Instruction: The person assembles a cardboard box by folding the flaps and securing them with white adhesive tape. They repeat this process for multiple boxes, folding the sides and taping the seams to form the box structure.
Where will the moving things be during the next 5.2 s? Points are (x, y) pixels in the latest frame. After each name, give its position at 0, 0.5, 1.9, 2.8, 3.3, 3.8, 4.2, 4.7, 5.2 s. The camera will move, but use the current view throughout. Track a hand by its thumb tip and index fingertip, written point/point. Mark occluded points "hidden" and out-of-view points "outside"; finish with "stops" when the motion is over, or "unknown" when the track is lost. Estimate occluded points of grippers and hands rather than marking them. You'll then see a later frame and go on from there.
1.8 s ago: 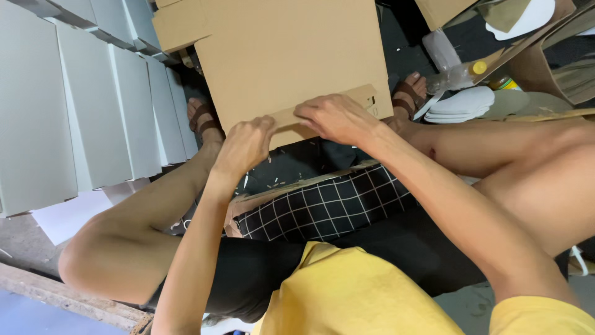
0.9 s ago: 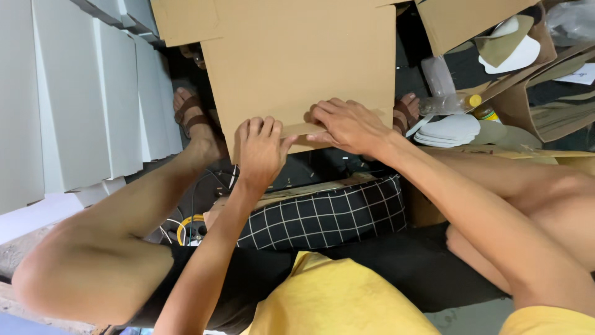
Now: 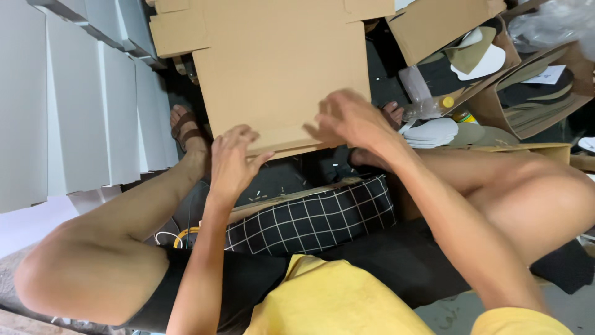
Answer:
brown and white cardboard box blank: (279, 65) (282, 58) (302, 66) (298, 63) (301, 65) (299, 69) (284, 68) (274, 65) (273, 59)
left hand: (271, 159)/(259, 144) (239, 149)/(211, 139) (248, 176)/(268, 161) (286, 144)/(285, 147) (281, 158)/(278, 156) (256, 166)/(259, 159) (231, 126)/(220, 119) (212, 113)/(199, 109) (224, 122)/(212, 118)
right hand: (312, 125)/(323, 108) (348, 110)/(373, 99) (310, 175)/(296, 149) (299, 157)/(298, 160) (300, 160)/(298, 159) (338, 158)/(316, 146) (364, 154)/(363, 129) (372, 146)/(368, 142) (378, 141)/(383, 142)

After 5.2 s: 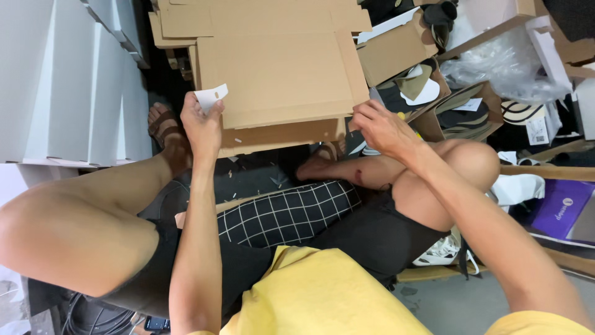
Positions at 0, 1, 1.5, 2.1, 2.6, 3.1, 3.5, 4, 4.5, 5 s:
brown and white cardboard box blank: (274, 54) (285, 51) (291, 47) (281, 63) (280, 74) (277, 75) (280, 71) (281, 72) (284, 70) (294, 72)
left hand: (222, 107)/(212, 102) (224, 116)/(220, 109) (234, 119)/(227, 115) (234, 126)/(229, 122) (235, 127)/(231, 123) (234, 127)/(232, 124) (237, 129)/(239, 125) (249, 135)/(250, 130) (248, 134)/(255, 126) (260, 136)/(266, 132)
right hand: (357, 131)/(361, 131) (355, 131)/(356, 123) (359, 131)/(364, 117) (360, 120)/(358, 115) (352, 122)/(352, 118) (353, 139)/(353, 127) (354, 133)/(353, 122) (356, 143)/(355, 134) (357, 140)/(358, 135) (372, 141)/(375, 137)

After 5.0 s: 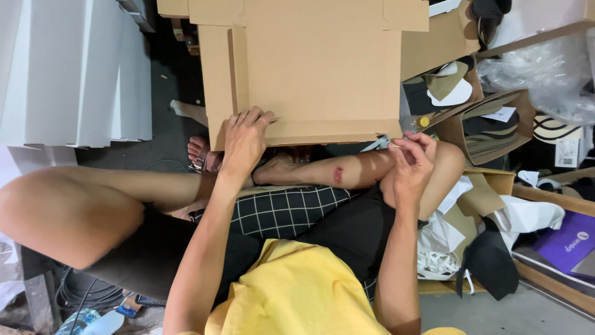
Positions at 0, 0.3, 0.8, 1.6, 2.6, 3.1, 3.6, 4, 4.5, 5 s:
brown and white cardboard box blank: (314, 58) (319, 65) (296, 56) (298, 55) (301, 44) (304, 40) (299, 47) stops
left hand: (267, 127)/(275, 123) (262, 126)/(274, 121) (261, 126)/(274, 118) (268, 122)/(271, 119) (261, 120)/(254, 96) (265, 113)/(257, 99) (263, 120)/(267, 110) (261, 121)/(272, 108) (272, 117)/(275, 113) (259, 120)/(262, 114)
right hand: (392, 148)/(396, 144) (369, 135)/(372, 135) (336, 110)/(336, 112) (353, 111)/(338, 106) (343, 105)/(350, 87) (351, 94)/(360, 92) (336, 113)/(335, 107) (336, 113)/(337, 109) (334, 112)/(335, 110) (340, 112)/(342, 111)

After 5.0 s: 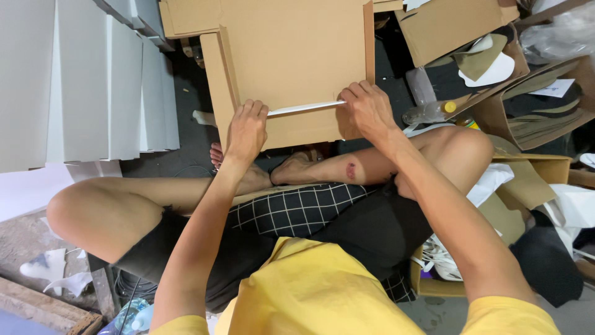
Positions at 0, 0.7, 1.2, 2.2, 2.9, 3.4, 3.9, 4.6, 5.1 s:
brown and white cardboard box blank: (293, 48) (296, 50) outside (287, 14) (293, 10) (285, 3) (282, 4) (282, 15) (281, 8)
left hand: (263, 122)/(266, 117) (272, 159)/(265, 156) (264, 31)/(233, 53) (225, 105)/(205, 91) (182, 126)/(201, 85) (175, 44)/(163, 29) (184, 36)/(152, 15) (198, 63)/(149, 28) (192, 73)/(146, 38)
right hand: (343, 107)/(345, 105) (346, 147)/(350, 144) (368, 19)/(409, 38) (315, 132)/(300, 108) (316, 130)/(310, 92) (335, 52)/(324, 50) (337, 50)/(360, 2) (328, 53)/(338, 56) (327, 85)/(338, 69)

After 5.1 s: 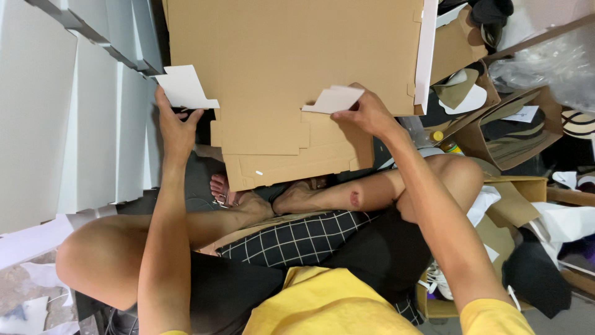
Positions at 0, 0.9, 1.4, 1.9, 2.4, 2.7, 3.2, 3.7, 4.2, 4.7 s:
brown and white cardboard box blank: (290, 56) (295, 58) (317, 72) (329, 65) (327, 71) (326, 70) (297, 78) (302, 88) (306, 98) (308, 98)
left hand: (202, 113)/(160, 84) (199, 108)/(176, 85) (219, 135)/(221, 134) (262, 149)/(268, 150) (258, 146)/(265, 144) (258, 146)/(266, 141) (240, 149)/(198, 138) (251, 177)/(229, 171) (258, 184)/(239, 183) (259, 181)/(237, 182)
right hand: (334, 122)/(342, 107) (332, 114)/(346, 98) (360, 132)/(366, 136) (325, 138)/(327, 137) (310, 136)/(316, 138) (308, 136)/(314, 138) (365, 144)/(383, 137) (322, 167)/(328, 169) (315, 186)/(318, 162) (322, 172)/(326, 161)

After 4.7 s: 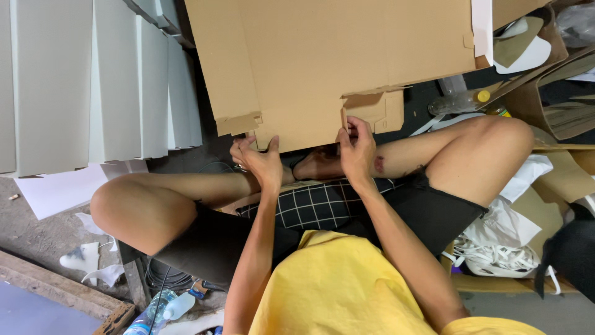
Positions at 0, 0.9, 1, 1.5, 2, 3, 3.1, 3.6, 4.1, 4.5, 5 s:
brown and white cardboard box blank: (330, 54) (331, 55) (334, 55) (333, 54) (339, 47) (353, 41) (354, 42) (339, 48) (325, 47) (309, 46) (304, 46)
left hand: (277, 145)/(256, 145) (276, 142)/(252, 142) (277, 142)/(255, 144) (278, 146)/(275, 146) (255, 130)/(259, 127) (289, 120)/(289, 120) (287, 120)/(288, 119) (284, 124)/(291, 125) (291, 125)/(291, 125) (337, 112)/(339, 100) (343, 110)/(352, 103)
right hand: (342, 135)/(348, 124) (348, 136)/(350, 125) (352, 134)/(354, 126) (343, 142)/(347, 129) (391, 101)/(393, 101) (343, 109)/(338, 112) (341, 110)/(338, 114) (333, 118)/(330, 122) (324, 124)/(316, 116) (349, 136)/(361, 125) (370, 122)/(364, 112)

